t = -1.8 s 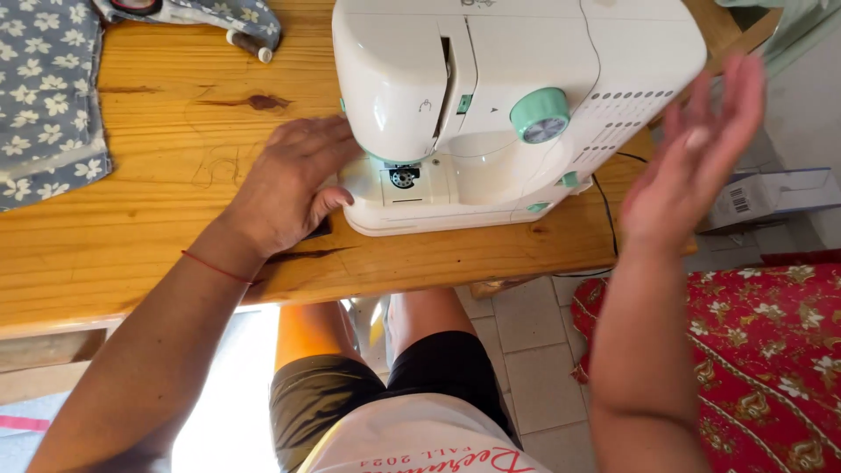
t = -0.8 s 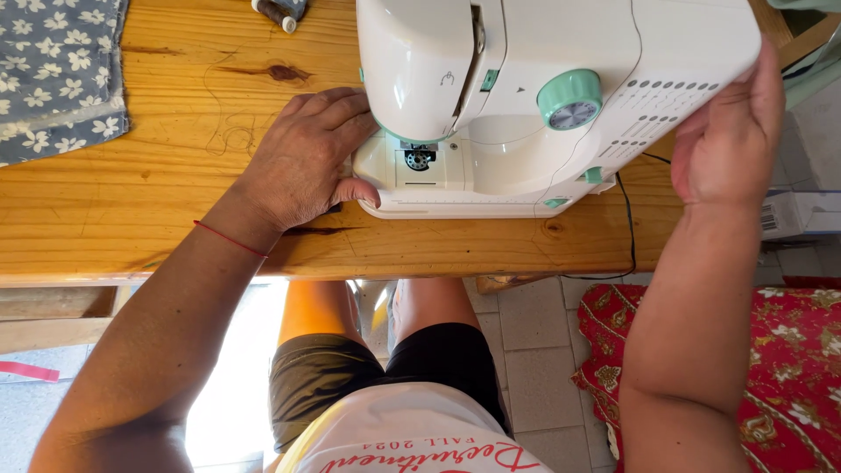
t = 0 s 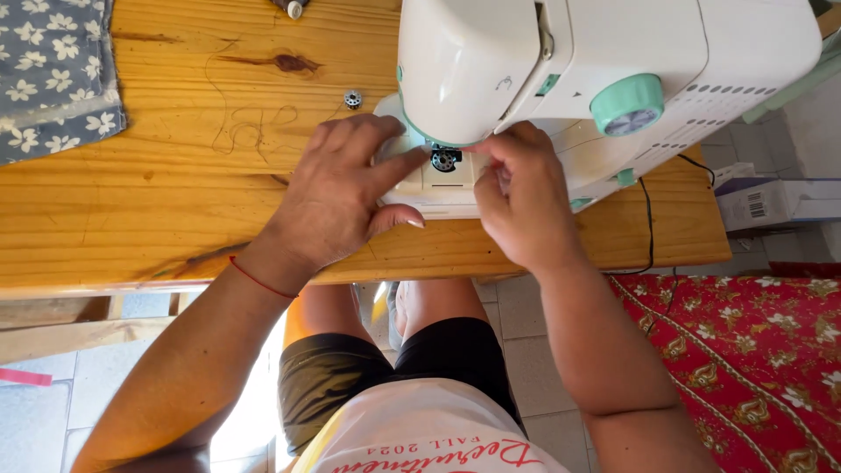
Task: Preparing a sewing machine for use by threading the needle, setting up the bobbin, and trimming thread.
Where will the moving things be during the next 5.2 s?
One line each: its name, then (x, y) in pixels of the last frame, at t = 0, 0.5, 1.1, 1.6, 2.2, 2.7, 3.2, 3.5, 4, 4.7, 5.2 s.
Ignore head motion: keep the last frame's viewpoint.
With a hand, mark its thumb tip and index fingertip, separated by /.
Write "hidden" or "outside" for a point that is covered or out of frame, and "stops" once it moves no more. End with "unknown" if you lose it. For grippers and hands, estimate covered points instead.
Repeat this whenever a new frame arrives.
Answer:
metal bobbin with white thread: (444, 160) (444, 161) (445, 159) (462, 241) outside hidden hidden hidden hidden hidden hidden
metal bobbin with dark thread: (352, 99) (352, 99) (352, 99) (352, 99) (352, 99) (352, 99) (352, 99) (359, 95) (357, 174) (368, 211) (375, 218)
left hand: (420, 224)/(422, 149) (427, 228)/(428, 159) (442, 161)/(435, 158) (460, 241)/(458, 228) (452, 289)/(465, 285) (373, 253)/(378, 243) (296, 98)/(311, 73) (352, 97)/(364, 101) (363, 192)/(360, 164) (370, 219)/(364, 195) (377, 229)/(365, 211)
right hand: (492, 169)/(463, 152) (498, 175)/(454, 162) (501, 169)/(497, 172) (469, 246)/(466, 230) outside (626, 164)/(619, 149) (770, 275)/(766, 286) (605, 249)/(599, 244) (365, 224)/(383, 153) (386, 217)/(387, 202) (399, 235)/(401, 234)

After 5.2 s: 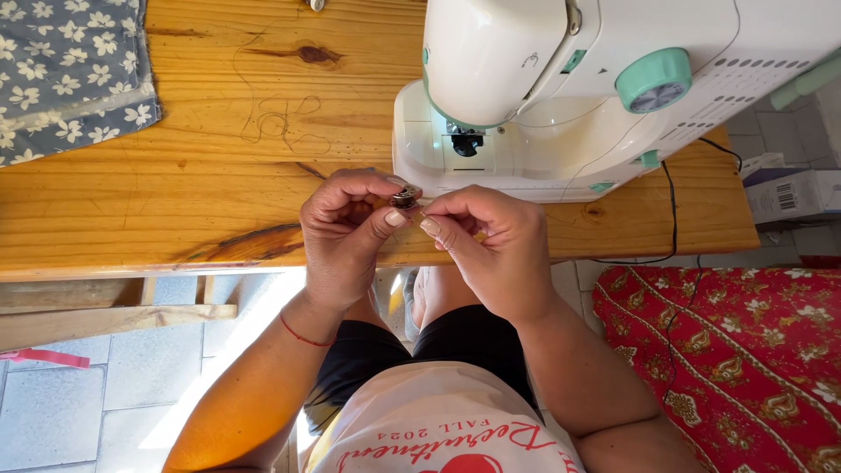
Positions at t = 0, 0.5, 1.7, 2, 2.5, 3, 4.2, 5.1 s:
metal bobbin with dark thread: (403, 198) (441, 194) (465, 144) (464, 145) (466, 148) (468, 152) (475, 144) (466, 143)
left hand: (404, 210)/(393, 194) (440, 191)/(438, 182) (451, 137)/(445, 129) (451, 135)/(444, 135) (456, 139)/(452, 140) (462, 139)/(454, 146) (470, 134)/(459, 143) (463, 156)/(458, 153)
right hand: (426, 216)/(428, 214) (471, 193)/(465, 201) (511, 153)/(506, 164) (504, 157)/(502, 169) (502, 126)/(505, 135) (499, 124)/(502, 131) (505, 121)/(507, 125) (509, 101)/(503, 113)

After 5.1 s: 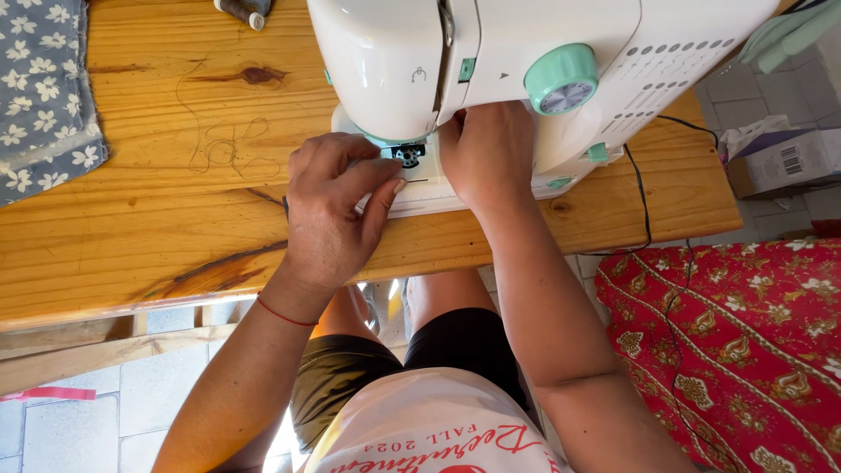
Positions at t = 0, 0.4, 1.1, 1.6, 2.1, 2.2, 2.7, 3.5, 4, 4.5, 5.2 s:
brown sewing thread strand: (639, 20) (639, 20) (603, 86) (569, 80) (556, 182) (574, 136) outside outside outside outside outside
left hand: (399, 174)/(396, 171) (402, 192)/(394, 167) (157, 216)/(130, 175) (349, 257)/(378, 210) (586, 177)/(604, 180) (609, 128)/(595, 137) outside outside outside outside outside
right hand: (454, 108)/(450, 120) (447, 78)/(442, 84) (574, 129)/(572, 144) (502, 165)/(499, 167) (560, 223)/(563, 212) (657, 180)/(710, 124) outside outside outside outside outside

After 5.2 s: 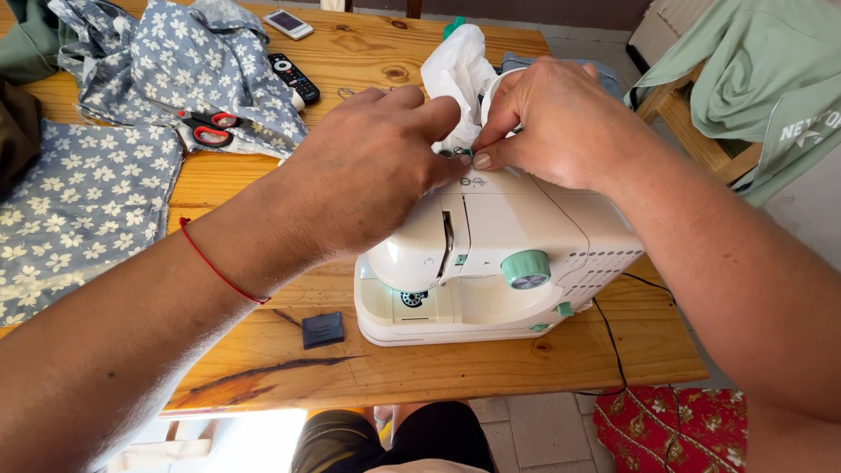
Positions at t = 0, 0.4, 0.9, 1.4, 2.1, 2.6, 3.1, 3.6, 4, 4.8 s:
brown sewing thread strand: (472, 162) (468, 165) (449, 165) (465, 159) (448, 119) (457, 150) (451, 160) (447, 172) (454, 187) (487, 293)
left hand: (439, 183)/(451, 172) (439, 176)/(465, 179) (401, 150)/(419, 160) (426, 139)/(436, 156) (408, 66)/(411, 64) (432, 135)/(441, 138) (394, 146)/(417, 158) (409, 170)/(426, 182) (421, 203)/(439, 205) (485, 385)/(487, 395)
right hand: (475, 162)/(474, 154) (475, 162)/(471, 155) (479, 164)/(472, 158) (486, 164)/(476, 158) (481, 150)/(476, 161) (483, 149)/(477, 158) (481, 151)/(476, 155) (483, 151)/(480, 159) (490, 146)/(490, 159) (534, 340)/(518, 326)

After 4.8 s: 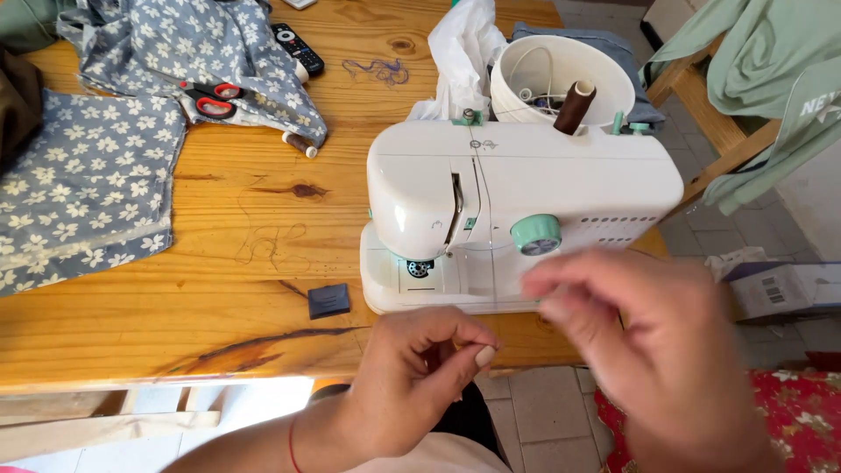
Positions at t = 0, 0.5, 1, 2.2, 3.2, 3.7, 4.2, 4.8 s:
brown sewing thread strand: (491, 269) (467, 285) (466, 266) (425, 276) (483, 178) stops
left hand: (490, 348)/(492, 358) (455, 385)/(461, 387) (407, 351)/(443, 324) (418, 249)/(411, 258) (288, 464)/(289, 464) (304, 351)/(306, 349) (301, 398)/(307, 390) (384, 345)/(335, 263)
right hand: (541, 299)/(525, 286) (457, 298)/(439, 299) (464, 281)/(451, 275) (425, 315)/(416, 300) (528, 455)/(528, 457) unknown

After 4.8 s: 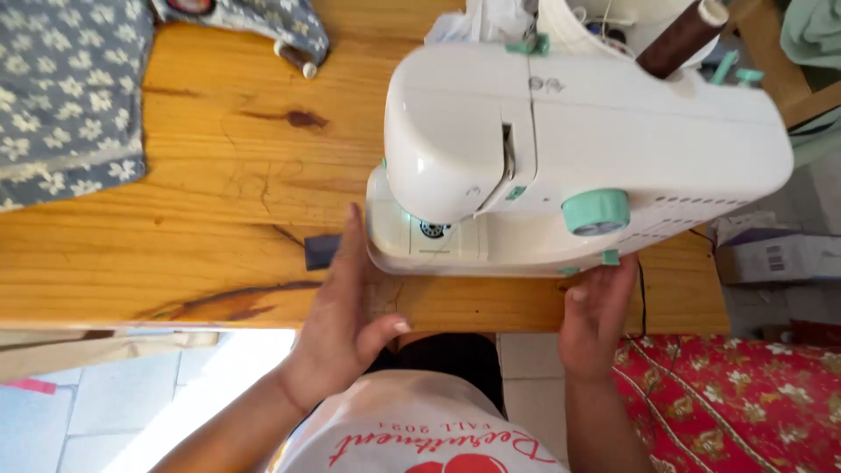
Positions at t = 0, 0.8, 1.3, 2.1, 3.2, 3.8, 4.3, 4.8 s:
white and mint sewing machine: (568, 160) (530, 158) (531, 144) stops
brown sewing thread strand: (534, 131) (534, 131) (534, 131) (534, 131) (430, 239) (386, 243) (404, 297) (434, 311)
left hand: (401, 320)/(346, 218) (407, 304)/(332, 209) (363, 307)/(294, 202) (294, 135)/(299, 147) (417, 237)/(413, 237) (362, 250)/(369, 256) (384, 318)/(387, 315) (403, 326)/(425, 304)
right hand: (594, 292)/(633, 236) (550, 302)/(616, 244) (564, 294)/(629, 237) (515, 291)/(516, 281) (452, 263)/(436, 250) (461, 280)/(469, 240) (394, 328)/(395, 275) (406, 326)/(411, 260)

